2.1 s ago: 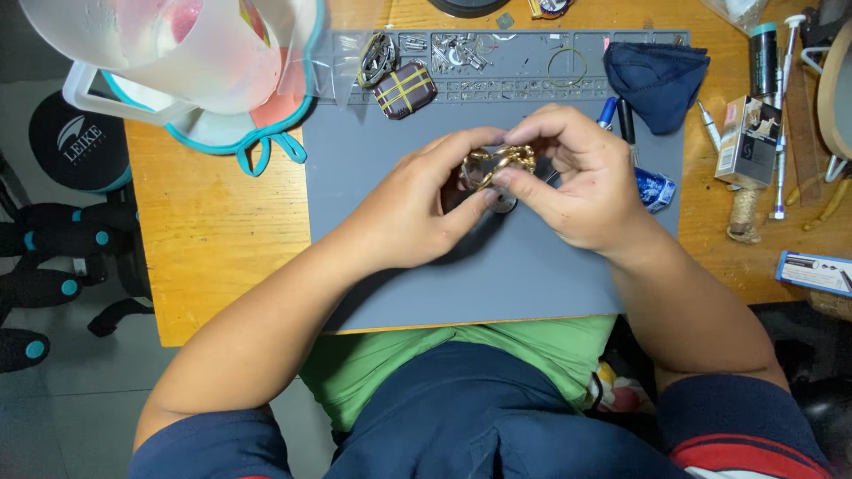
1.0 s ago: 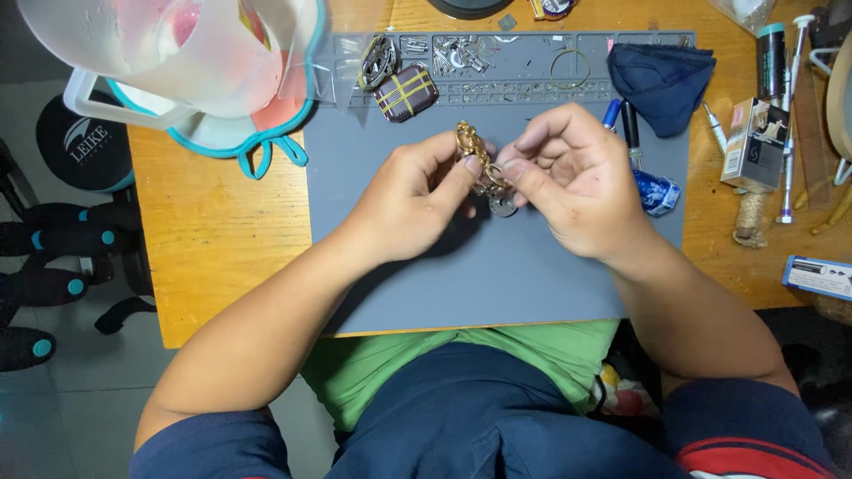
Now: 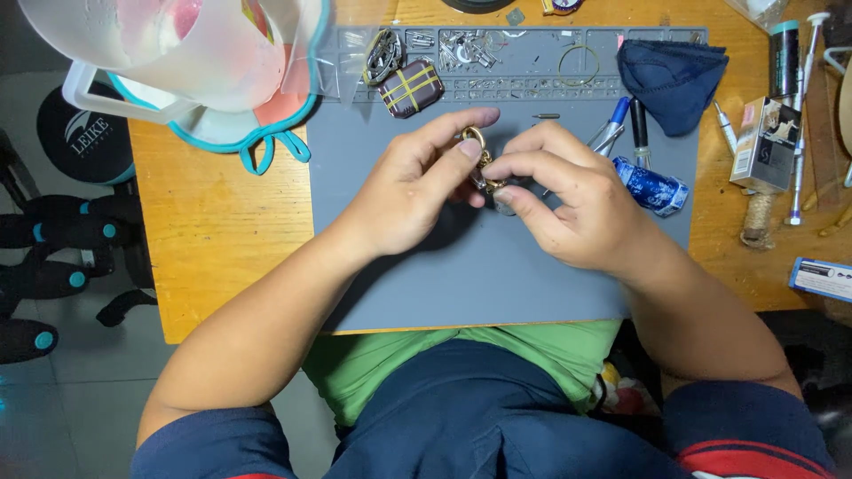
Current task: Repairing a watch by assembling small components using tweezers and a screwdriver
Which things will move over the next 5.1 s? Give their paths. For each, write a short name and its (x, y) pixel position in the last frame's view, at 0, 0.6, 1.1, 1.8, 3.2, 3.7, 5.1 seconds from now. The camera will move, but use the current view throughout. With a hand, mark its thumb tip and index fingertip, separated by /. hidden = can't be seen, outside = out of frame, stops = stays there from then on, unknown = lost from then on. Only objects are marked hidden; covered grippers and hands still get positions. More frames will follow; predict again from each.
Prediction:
gold wristwatch with link bracelet: (478, 161) (485, 162) (488, 159) (493, 157) (499, 164) stops
left hand: (472, 149)/(496, 118) (499, 186)/(504, 127) (495, 194)/(496, 118) (498, 189)/(496, 128) (499, 191)/(508, 129) (484, 189)/(504, 125) (506, 192)/(488, 140)
right hand: (498, 183)/(485, 172) (498, 181)/(505, 163) (513, 166)/(508, 144) (517, 167)/(525, 149) (531, 163)/(532, 137) (526, 171)/(528, 135) (532, 170)/(513, 144)

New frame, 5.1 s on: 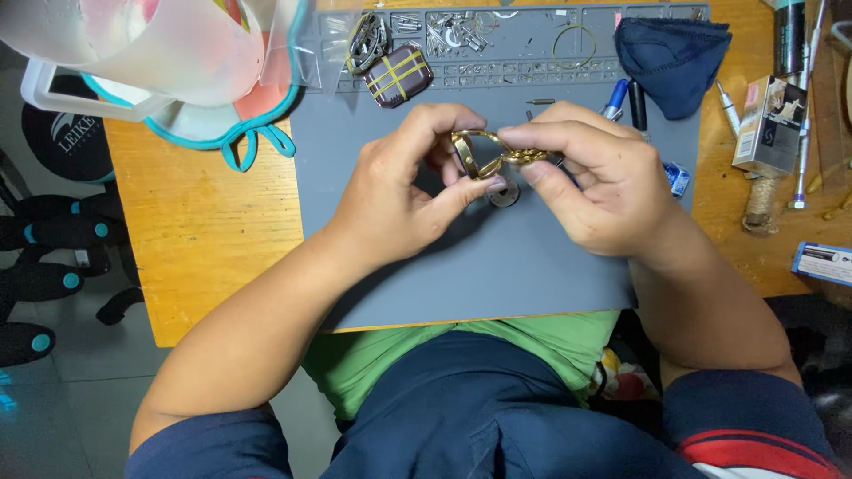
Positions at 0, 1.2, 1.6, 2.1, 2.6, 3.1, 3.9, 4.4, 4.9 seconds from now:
gold wristwatch with link bracelet: (491, 153) (486, 158) (488, 167) (488, 179) (478, 169) (470, 188) (473, 199) (471, 163) (473, 171)
thin yellow rubber band: (574, 47) (574, 47) (574, 47) (574, 47) (574, 47) (574, 47) (567, 54) (543, 133) (542, 141)
left hand: (498, 185)/(476, 131) (498, 184)/(496, 124) (503, 196)/(508, 124) (507, 210)/(513, 148) (501, 195)/(498, 141) (482, 206)/(492, 181) (489, 217)/(483, 184) (498, 187)/(485, 142) (494, 192)/(487, 155)
right hand: (525, 161)/(504, 134) (527, 168)/(534, 144) (522, 174)/(518, 160) (512, 183)/(534, 145) (507, 168)/(507, 161) (668, 39)/(671, 8) (587, 41)/(599, 56) (541, 128)/(567, 114) (544, 128)/(549, 123)

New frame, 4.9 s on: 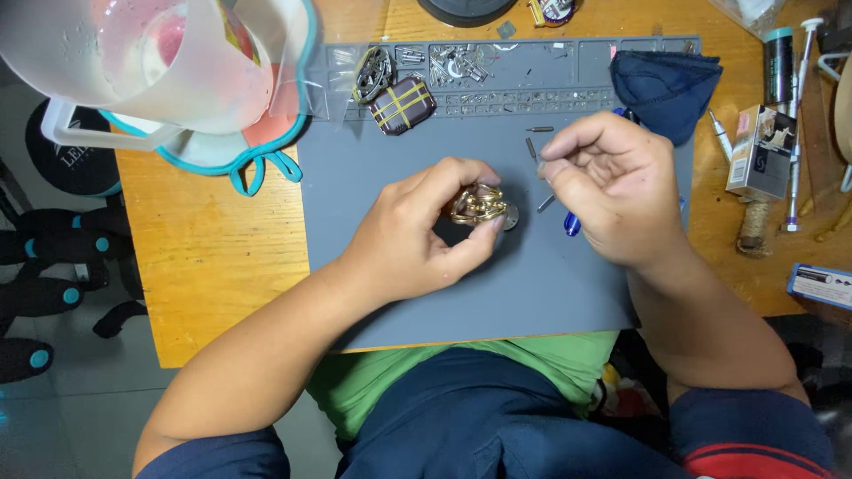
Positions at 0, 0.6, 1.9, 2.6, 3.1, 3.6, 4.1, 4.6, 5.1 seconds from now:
gold wristwatch with link bracelet: (477, 204) (486, 199) (501, 200) (505, 208) (483, 196) (495, 176) (467, 185) (450, 144) (460, 165)
thin yellow rubber band: (542, 172) (522, 181) hidden hidden hidden hidden (489, 189) (496, 170) (505, 185)
left hand: (497, 223)/(490, 188) (502, 212)/(503, 176) (489, 206)/(497, 177) (485, 211)/(505, 181) (486, 202)/(483, 174) (496, 220)/(490, 163) (492, 203)/(462, 179) (462, 158)/(464, 125) (453, 162)/(478, 137)
right hand: (543, 160)/(549, 155) (533, 179)/(535, 144) (491, 220)/(499, 161) (486, 229)/(490, 167) (487, 222)/(501, 163) (509, 189)/(517, 155) (489, 198)/(489, 175) (510, 200)/(530, 217) (521, 220)/(541, 227)

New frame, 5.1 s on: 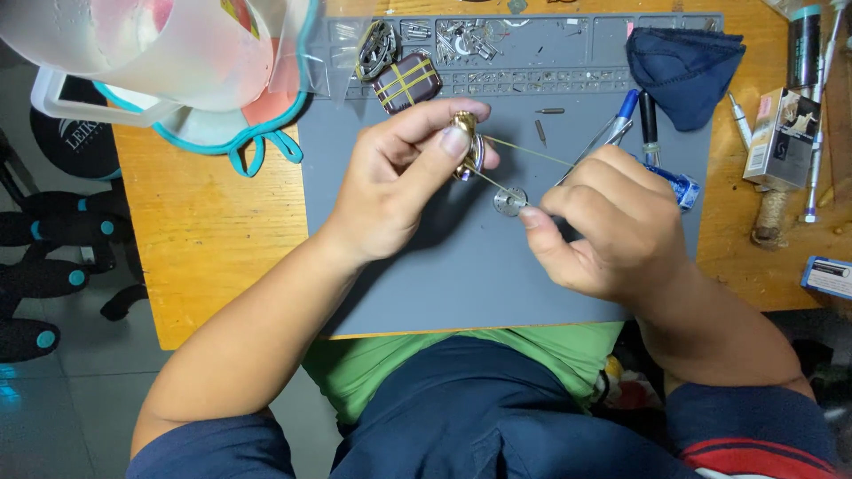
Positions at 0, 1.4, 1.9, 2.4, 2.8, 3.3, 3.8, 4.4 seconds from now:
gold wristwatch with link bracelet: (467, 144) (497, 214) (511, 233) (501, 244) (485, 204) (495, 187) (493, 166) (492, 177)
thin yellow rubber band: (514, 166) (532, 200) (524, 218) (520, 234) (491, 200) (494, 188) (494, 175) (519, 195)
left hand: (459, 140)/(486, 115) (485, 211)/(509, 193) (504, 245)/(526, 220) (509, 266)/(489, 241) (506, 223)/(517, 183) (511, 210)/(520, 174) (499, 192)/(501, 147) (475, 199)/(521, 149)
right hand: (529, 203)/(551, 211) (550, 182)/(573, 196) (535, 194)/(546, 211) (527, 204)/(506, 224) (512, 224)/(493, 209) (517, 207)/(503, 193) (528, 208)/(509, 207) (576, 194)/(596, 178)

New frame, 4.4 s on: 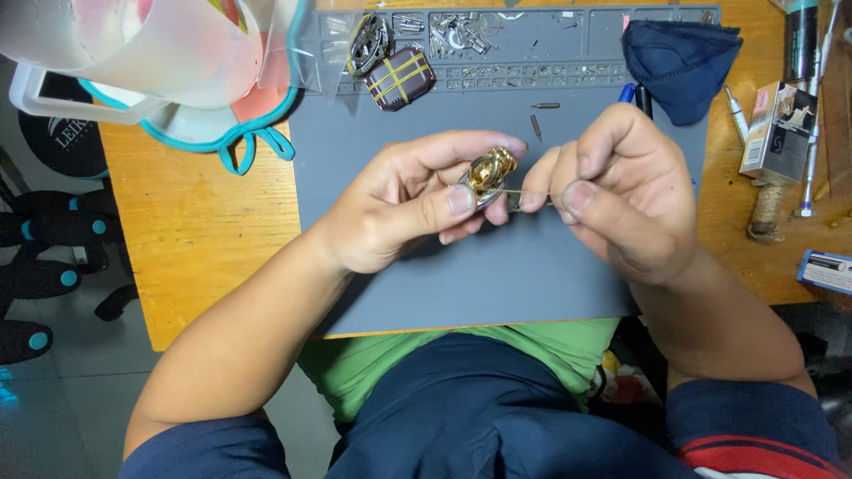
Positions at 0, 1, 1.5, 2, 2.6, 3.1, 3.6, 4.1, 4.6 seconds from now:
gold wristwatch with link bracelet: (487, 174) (495, 220) (484, 176) (500, 180) (479, 154) (493, 205) (498, 198) (487, 151) (486, 155)
thin yellow rubber band: (515, 193) (521, 207) (481, 196) (504, 191) (502, 175) (526, 210) (513, 216) (483, 165) (510, 193)
left hand: (470, 197)/(517, 145) (493, 245)/(492, 207) (483, 198)/(470, 165) (500, 215)/(503, 166) (466, 179)/(490, 137) (464, 220)/(520, 186) (495, 220)/(496, 192) (487, 177)/(481, 142) (460, 177)/(496, 137)
right hand: (572, 191)/(593, 174) (555, 216)/(529, 158) (535, 229)/(525, 233) (540, 205)/(534, 229) (521, 188)/(531, 173) (560, 164)/(570, 124) (563, 256)/(541, 146) (517, 228)/(522, 213) (603, 231)/(594, 193)

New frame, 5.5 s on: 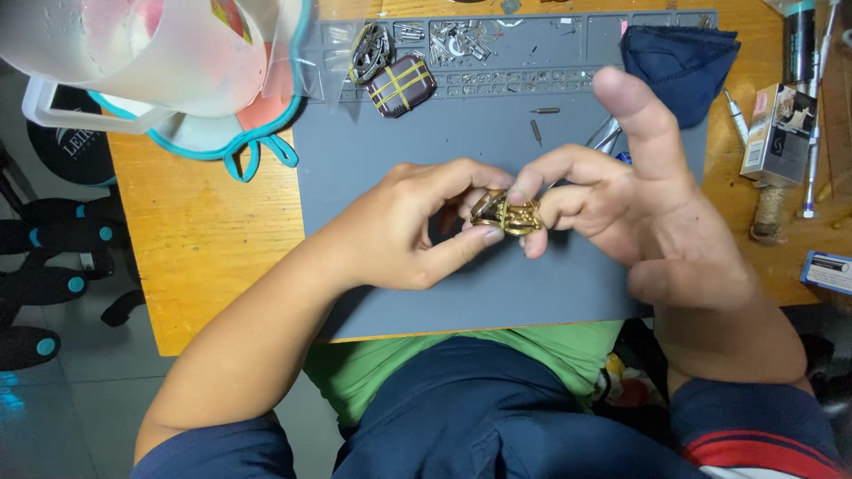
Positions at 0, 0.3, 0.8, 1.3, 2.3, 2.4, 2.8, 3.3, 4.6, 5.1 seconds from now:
gold wristwatch with link bracelet: (506, 213) (504, 213) (485, 172) (481, 169) (497, 170) (492, 163) (487, 158) (489, 158) (501, 183) (503, 170)
thin yellow rubber band: (506, 213) (508, 214) (490, 176) (487, 174) (497, 168) (494, 170) (498, 184) (513, 181) (539, 173) (524, 169)
left hand: (493, 234)/(509, 191) (496, 237)/(506, 191) (490, 202)/(477, 157) (486, 198)/(467, 161) (491, 193)/(497, 150) (483, 186)/(491, 146) (467, 173)/(496, 149) (475, 174)/(494, 148) (478, 202)/(486, 150) (488, 190)/(492, 146)
right hand: (632, 276)/(606, 74) (616, 290)/(605, 106) (524, 250)/(534, 200) (489, 242)/(506, 211) (542, 201)/(551, 211) (530, 217)/(535, 230) (518, 263)/(525, 260) (514, 260)/(505, 242) (732, 243)/(667, 44) (708, 244)/(665, 39)

